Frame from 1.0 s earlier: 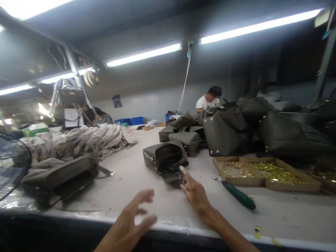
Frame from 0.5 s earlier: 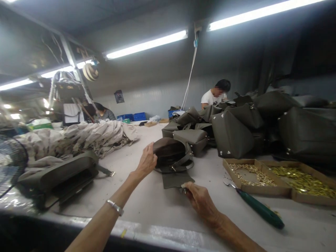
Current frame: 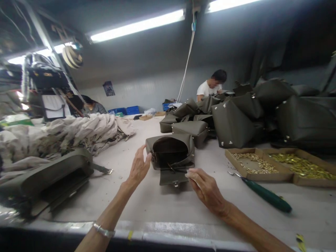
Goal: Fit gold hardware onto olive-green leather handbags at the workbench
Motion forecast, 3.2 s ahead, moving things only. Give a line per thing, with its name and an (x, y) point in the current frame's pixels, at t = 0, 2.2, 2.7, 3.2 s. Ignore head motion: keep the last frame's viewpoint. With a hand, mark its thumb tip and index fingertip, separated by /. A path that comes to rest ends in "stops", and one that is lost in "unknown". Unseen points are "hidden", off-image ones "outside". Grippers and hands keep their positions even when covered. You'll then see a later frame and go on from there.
olive-green leather handbag with flap and zipper: (171, 154) hidden hidden (213, 218)

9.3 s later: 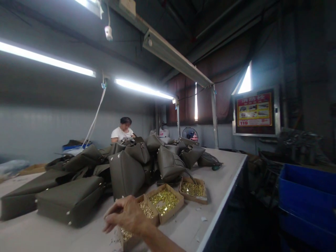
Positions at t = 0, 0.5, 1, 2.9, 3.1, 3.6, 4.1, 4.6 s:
right hand: (101, 219)/(105, 221) outside outside outside outside outside outside outside

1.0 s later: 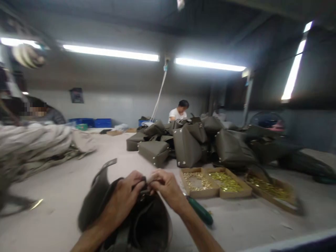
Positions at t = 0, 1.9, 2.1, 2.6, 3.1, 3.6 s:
olive-green leather handbag with flap and zipper: (139, 223) (132, 200) (132, 219) (134, 215) (138, 219) (129, 229)
left hand: (141, 181)/(142, 187) (136, 178)/(138, 176) (137, 178)/(138, 178) (136, 181)/(137, 179) (134, 181)/(138, 178) (127, 185)/(134, 175)
right hand: (147, 186)/(146, 187) (141, 183)/(140, 181) (141, 176)/(143, 172) (137, 175)/(141, 169) (138, 176)/(138, 174) (141, 172)/(141, 175)

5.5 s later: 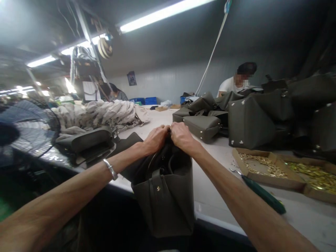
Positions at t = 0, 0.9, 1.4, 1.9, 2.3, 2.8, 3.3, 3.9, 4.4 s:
left hand: (167, 136)/(171, 134) (173, 136)/(173, 142) (171, 139)/(172, 146) (171, 142)/(175, 146) (172, 143)/(176, 147) (174, 145)/(178, 148) (175, 145)/(178, 147) (176, 146)/(178, 146) (178, 146)/(180, 146)
right hand: (167, 132)/(169, 132) (180, 144)/(179, 144) (175, 149)/(175, 149) (175, 150)/(173, 152) (176, 151)/(174, 152) (178, 153)/(177, 155) (177, 154)/(180, 154) (178, 154)/(180, 158) (179, 154)/(183, 158)

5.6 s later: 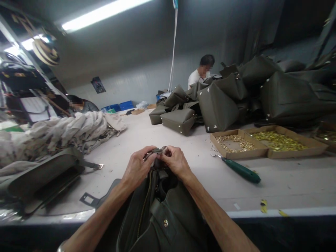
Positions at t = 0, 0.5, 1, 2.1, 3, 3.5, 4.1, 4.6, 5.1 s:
olive-green leather handbag with flap and zipper: (158, 213) (156, 199) (154, 192) (159, 198) (175, 207) (170, 192) stops
green-handled metal tool: (239, 169) (239, 169) (239, 169) (230, 162) (229, 165) (210, 169) (191, 164) (186, 160) (184, 157)
left hand: (156, 153)/(157, 149) (150, 152)/(150, 154) (144, 151)/(145, 153) (134, 207)/(141, 209) (163, 187)/(171, 175) (168, 145)/(166, 150) (167, 148)/(166, 153) (168, 148)/(167, 150) (169, 149)/(167, 147)
right hand: (158, 154)/(162, 158) (158, 148)/(157, 151) (217, 143)/(214, 142) (231, 167)/(229, 160) (237, 171)/(230, 162) (213, 173)/(198, 153) (195, 169)/(186, 156) (192, 166)/(180, 155) (192, 162)/(184, 158)

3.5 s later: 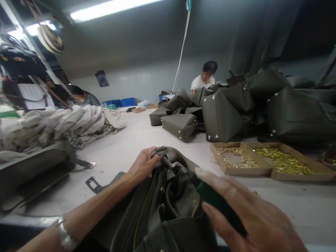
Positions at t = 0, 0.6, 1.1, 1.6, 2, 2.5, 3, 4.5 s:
olive-green leather handbag with flap and zipper: (163, 209) (163, 209) (162, 208) (163, 210) (158, 215) (158, 211) (153, 210) (151, 215)
green-handled metal tool: (213, 198) (189, 180) (183, 175) (181, 171) (176, 170) (175, 171) (172, 173) (163, 163)
left hand: (166, 154)/(164, 159) (165, 157)/(163, 162) (165, 157)/(164, 158) (167, 159)/(165, 154) (161, 158)/(161, 153) (161, 157)/(159, 154) (158, 155)/(158, 153) (153, 152)/(156, 151)
right hand: (215, 200)/(199, 172) (193, 185)/(184, 169) (189, 182)/(178, 167) (190, 177)/(182, 170) (176, 175)/(169, 161) (172, 175)/(167, 160) (171, 175)/(166, 163) (168, 169)/(163, 160)

